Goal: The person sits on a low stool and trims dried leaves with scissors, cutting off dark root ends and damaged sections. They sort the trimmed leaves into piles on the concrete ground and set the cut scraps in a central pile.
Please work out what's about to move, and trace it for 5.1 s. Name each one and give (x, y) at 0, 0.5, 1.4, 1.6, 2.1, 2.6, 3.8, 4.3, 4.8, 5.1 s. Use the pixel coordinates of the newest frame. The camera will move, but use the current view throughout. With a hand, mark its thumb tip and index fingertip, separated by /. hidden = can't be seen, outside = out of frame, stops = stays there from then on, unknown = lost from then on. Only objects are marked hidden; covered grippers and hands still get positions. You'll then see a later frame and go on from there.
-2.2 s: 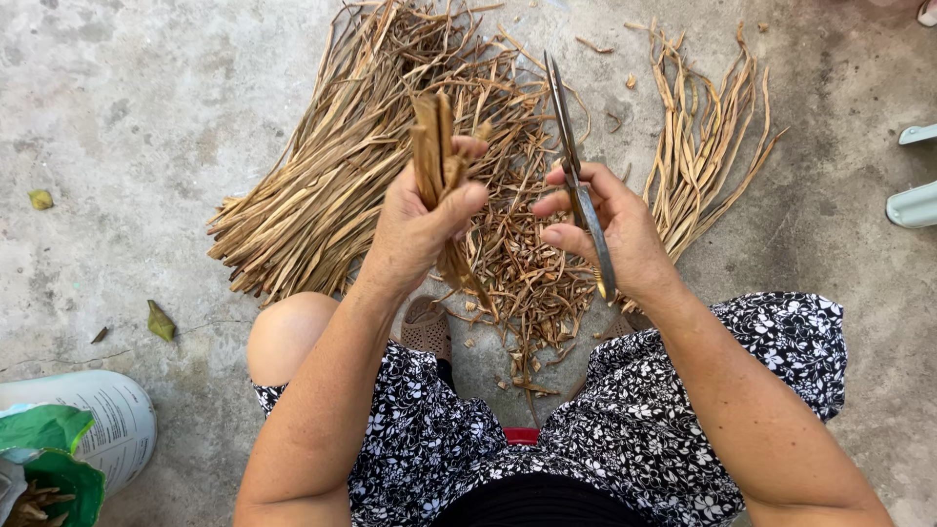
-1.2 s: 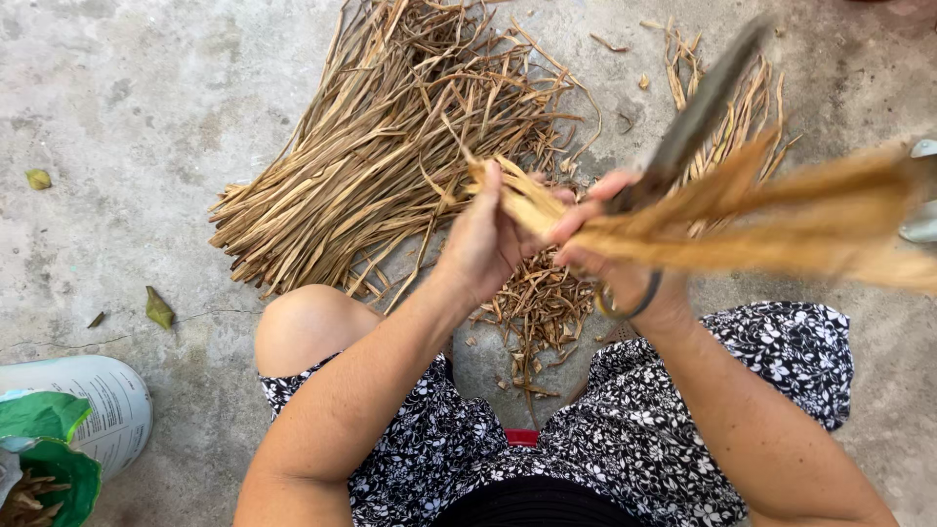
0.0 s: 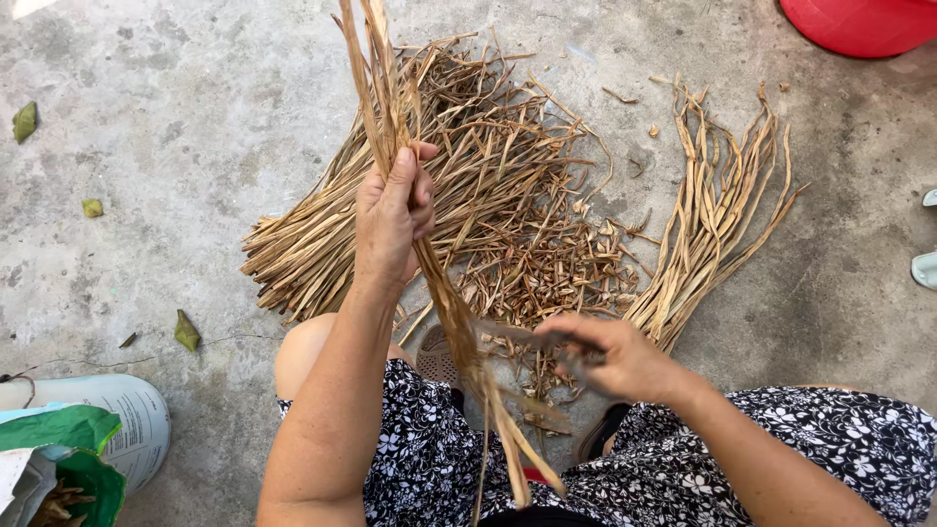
large metal scissors: (549, 341) (585, 272) (588, 263) (595, 258) (591, 261) (649, 219) (621, 210) (619, 218) (617, 213) (586, 235)
handful of dried leaves: (414, 220) (469, 214) (472, 222) (469, 222) (473, 247) (418, 219) (371, 222) (409, 235) (471, 262) (449, 219)
left hand: (404, 153)/(432, 157) (494, 211)/(507, 211) (490, 224)/(506, 207) (485, 222)/(500, 209) (495, 244)/(508, 252) (433, 201)/(460, 222) (380, 201)/(414, 220) (425, 224)/(452, 242) (484, 256)/(499, 270) (480, 221)/(484, 222)
right hand: (555, 373)/(535, 341) (564, 317)/(572, 252) (565, 306)/(581, 249) (569, 298)/(586, 240) (567, 297)/(578, 261) (621, 243)/(615, 229) (600, 235)/(597, 210) (585, 249)/(598, 211) (593, 248)/(593, 229) (545, 280)/(559, 227)

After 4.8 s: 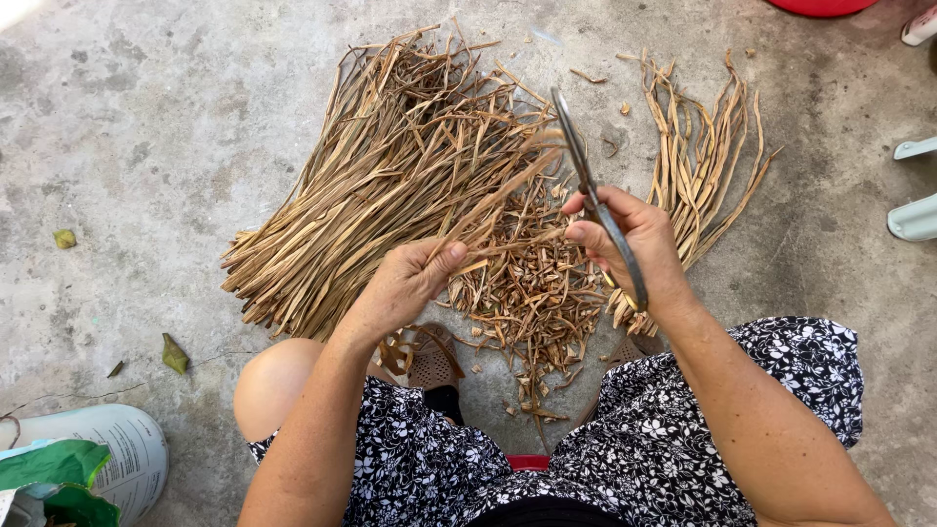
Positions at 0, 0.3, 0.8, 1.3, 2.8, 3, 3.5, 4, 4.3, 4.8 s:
large metal scissors: (590, 193) (561, 218) (523, 217) (812, 129) outside outside outside (864, 304) (799, 227) (760, 149)
handful of dried leaves: (451, 256) (424, 215) (459, 197) (633, 208) (676, 204) (662, 220) hidden hidden hidden hidden
left hand: (463, 249)/(480, 261) (453, 214)/(459, 215) (476, 187)/(490, 182) (570, 304)/(580, 295) (685, 248)/(673, 215) (650, 278)/(640, 240) (649, 297)/(645, 271) (466, 250)/(463, 232) (392, 252)/(359, 207) (398, 229)/(394, 216)
right hand: (569, 231)/(569, 212) (524, 267)/(533, 213) (492, 271)/(503, 217) (763, 93)/(779, 97) outside outside outside (872, 277)/(847, 276) (803, 198)/(792, 180) (722, 178)/(728, 144)

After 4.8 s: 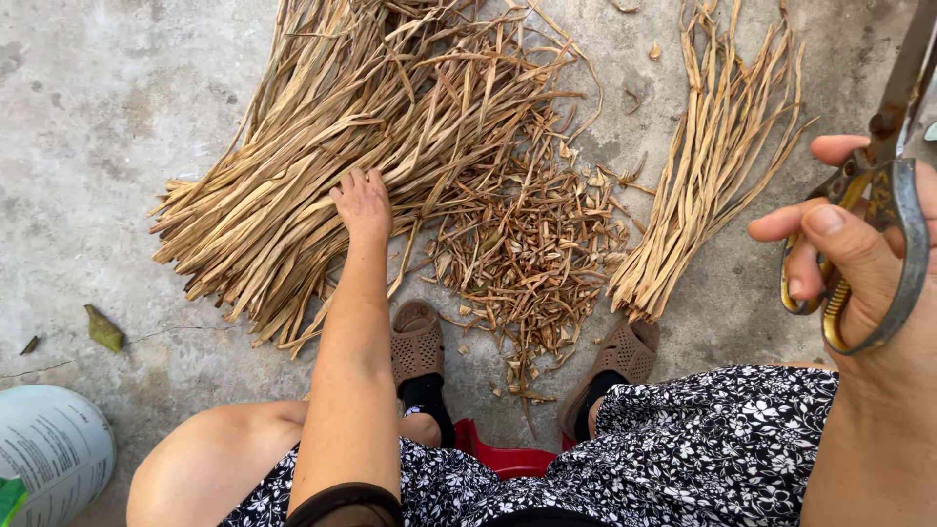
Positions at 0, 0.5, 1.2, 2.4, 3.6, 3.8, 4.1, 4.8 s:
large metal scissors: (876, 176) (871, 162) (844, 189) (833, 152) (598, 276) (751, 154) (682, 170) (801, 161)
handful of dried leaves: hidden hidden hidden (323, 147) (553, 218) (668, 212) (634, 230) (571, 227)
left hand: (374, 179)/(370, 163) (350, 175)/(341, 167) (350, 190)/(309, 159) (340, 165)/(334, 169) (587, 163)/(583, 195) (563, 177)/(534, 178) (632, 270)/(638, 163) (580, 209)/(588, 195)
right hand: (818, 207)/(828, 156) (814, 190)/(822, 136) (791, 206)/(801, 152) (780, 188)/(787, 140) (553, 273)/(583, 218) (633, 222)/(662, 154) (595, 244)/(611, 177) (660, 216)/(727, 139)

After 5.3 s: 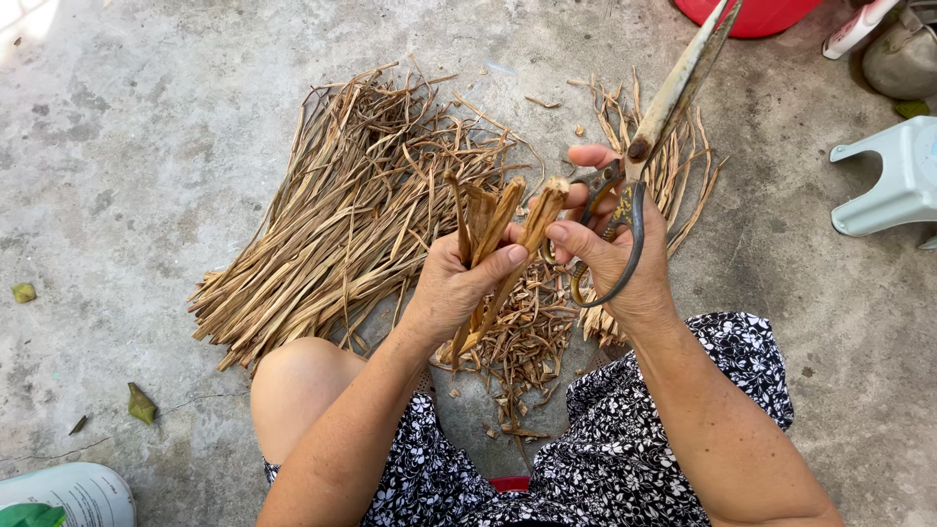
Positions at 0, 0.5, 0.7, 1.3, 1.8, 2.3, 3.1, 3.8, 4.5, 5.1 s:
large metal scissors: (631, 170) (625, 174) (622, 175) (525, 232) (524, 238) (543, 218) (575, 204) (598, 176) (579, 196) (524, 230)
handful of dried leaves: (493, 249) (498, 258) (509, 243) (459, 235) (461, 236) (473, 238) (510, 218) (464, 224) (483, 252) (460, 245)
left hand: (520, 254)/(522, 242) (517, 256)/(524, 241) (528, 264)/(511, 233) (481, 223)/(488, 209) (483, 223)/(490, 212) (493, 222)/(499, 207) (525, 226)/(527, 219) (487, 203)/(485, 212) (516, 246)/(517, 237) (479, 225)/(484, 211)
right hand: (549, 229)/(579, 158) (542, 238)/(577, 161) (536, 239)/(575, 166) (486, 293)/(520, 199) (487, 278)/(515, 213) (511, 249)/(522, 217) (525, 233)/(547, 182) (548, 218)/(561, 171) (530, 228)/(547, 180) (489, 278)/(516, 199)

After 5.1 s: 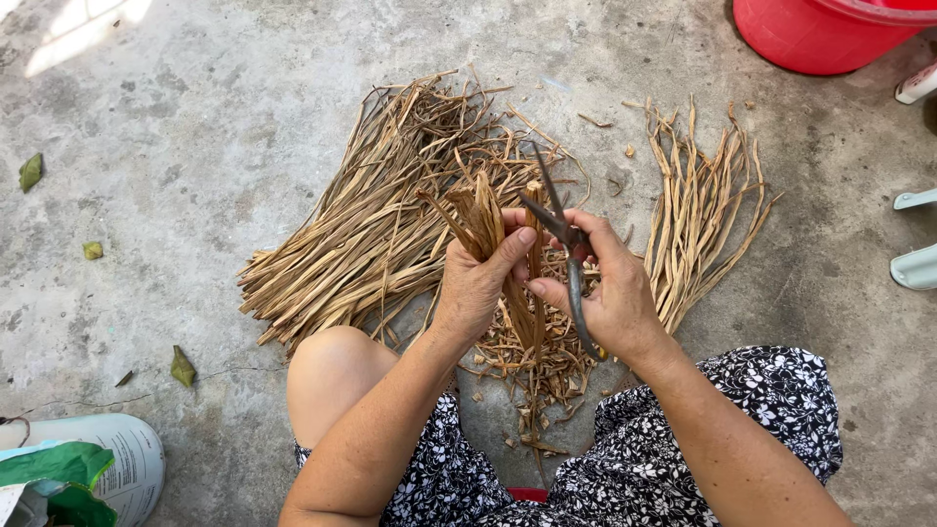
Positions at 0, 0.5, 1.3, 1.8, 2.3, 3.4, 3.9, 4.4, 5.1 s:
large metal scissors: (571, 244) (564, 249) (579, 231) (596, 240) (607, 220) (634, 200) (619, 214) (589, 258) (599, 223)
handful of dried leaves: (505, 252) (511, 253) (521, 251) (522, 253) (567, 243) (528, 259) (521, 250) (471, 242) (476, 243)
left hand: (527, 235)/(533, 222) (534, 237)/(538, 228) (539, 231)/(546, 219) (543, 237)/(555, 223) (570, 271)/(554, 206) (525, 225)/(535, 228) (549, 264)/(548, 253) (505, 245)/(505, 233) (508, 242)/(512, 239)
right hand: (530, 288)/(566, 214) (527, 289)/(557, 225) (545, 260)/(560, 219) (552, 260)/(570, 218) (562, 243)/(591, 199) (589, 242)/(596, 199) (570, 254)/(588, 202) (566, 299)/(568, 234) (567, 263)/(574, 222)

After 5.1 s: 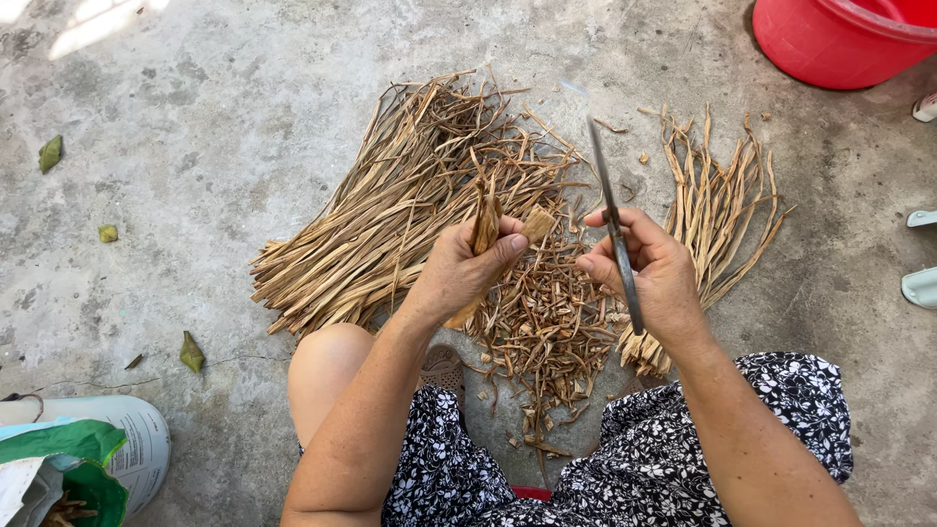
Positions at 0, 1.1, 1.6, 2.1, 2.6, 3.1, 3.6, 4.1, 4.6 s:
large metal scissors: (615, 227) (653, 194) (664, 195) (640, 201) (584, 250) (594, 249) (554, 244) (620, 217) (632, 249)
handful of dried leaves: (490, 242) (539, 280) (489, 234) (549, 256) (482, 237) (488, 227) (510, 238) (586, 232) (567, 275)
left hand: (523, 243)/(526, 239) (557, 247)/(573, 265) (515, 200)/(508, 198) (578, 259)/(582, 245) (519, 231)/(520, 230) (518, 226)/(518, 217) (532, 226)/(540, 233) (537, 211)/(532, 206) (493, 189)/(534, 187)
right hand: (580, 266)/(590, 225) (606, 227)/(620, 185) (615, 224)/(627, 184) (591, 231)/(608, 191) (559, 289)/(562, 230) (564, 279)/(567, 237) (529, 293)/(540, 235) (577, 235)/(587, 208) (568, 296)/(575, 262)

